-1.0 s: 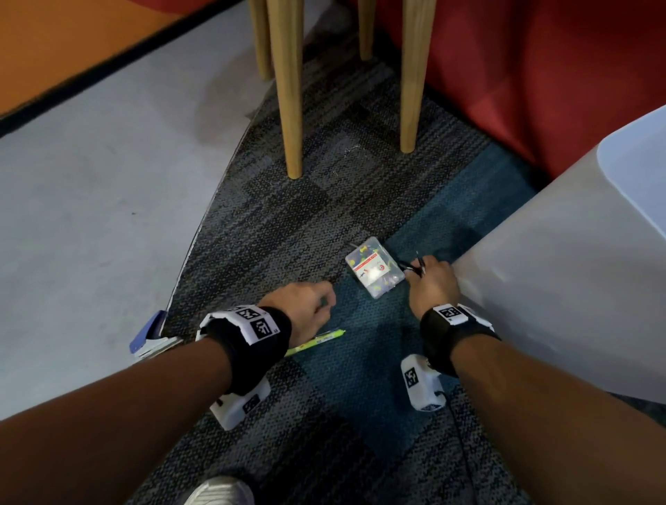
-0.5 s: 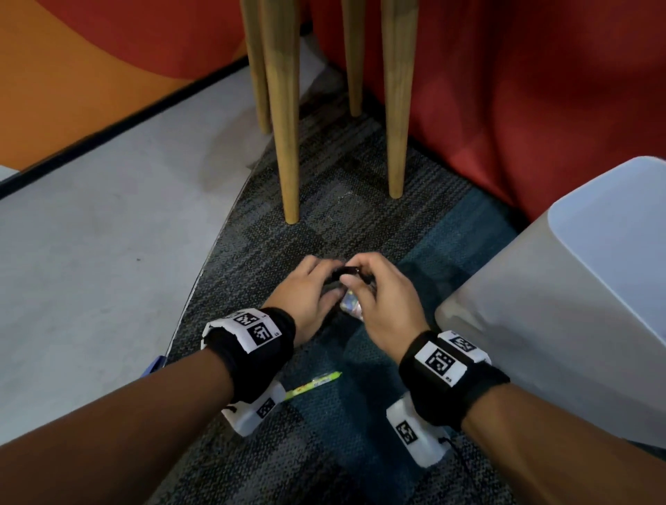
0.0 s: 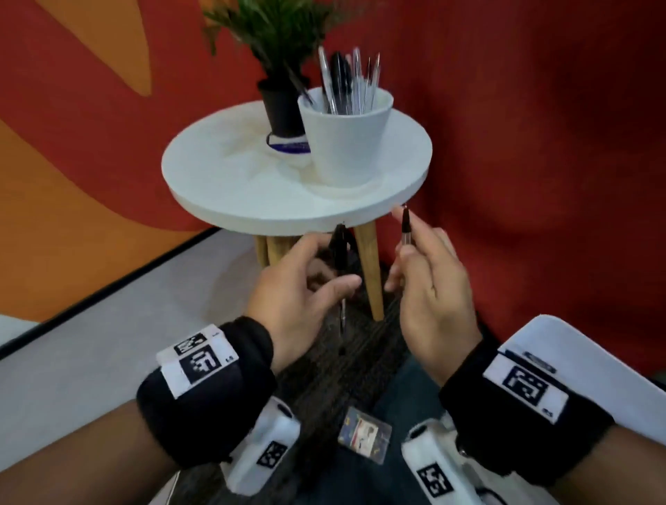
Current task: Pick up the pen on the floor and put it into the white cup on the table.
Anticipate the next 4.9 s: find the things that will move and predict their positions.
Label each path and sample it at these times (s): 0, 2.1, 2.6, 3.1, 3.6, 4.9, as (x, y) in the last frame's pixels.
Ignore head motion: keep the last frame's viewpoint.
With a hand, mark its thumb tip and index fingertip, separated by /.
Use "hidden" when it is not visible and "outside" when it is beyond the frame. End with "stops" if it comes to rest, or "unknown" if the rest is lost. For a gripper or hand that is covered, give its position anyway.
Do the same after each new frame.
yellow-green pen: outside outside outside outside (334, 430) (383, 25)
blue stapler: outside outside outside outside outside (269, 166)

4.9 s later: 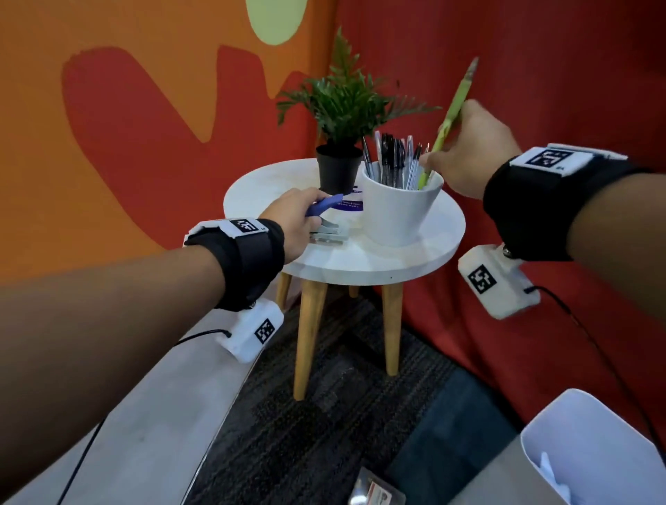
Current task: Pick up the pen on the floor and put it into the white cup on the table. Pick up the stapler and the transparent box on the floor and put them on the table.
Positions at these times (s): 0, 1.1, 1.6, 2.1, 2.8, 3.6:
yellow-green pen: (448, 123) hidden hidden hidden (409, 170) (409, 170)
transparent box of pins: (376, 493) (376, 493) (363, 494) (368, 428) (331, 246) (322, 238)
left hand: (315, 218)/(330, 201) (333, 239)/(327, 201) (328, 477)/(349, 482) (356, 443)/(358, 410) (322, 235)/(328, 226) (321, 255)/(322, 225)
right hand: (421, 150)/(443, 130) (376, 447)/(379, 438) outside/(370, 469) (351, 462)/(375, 396) (325, 265)/(327, 238) (339, 281)/(338, 245)

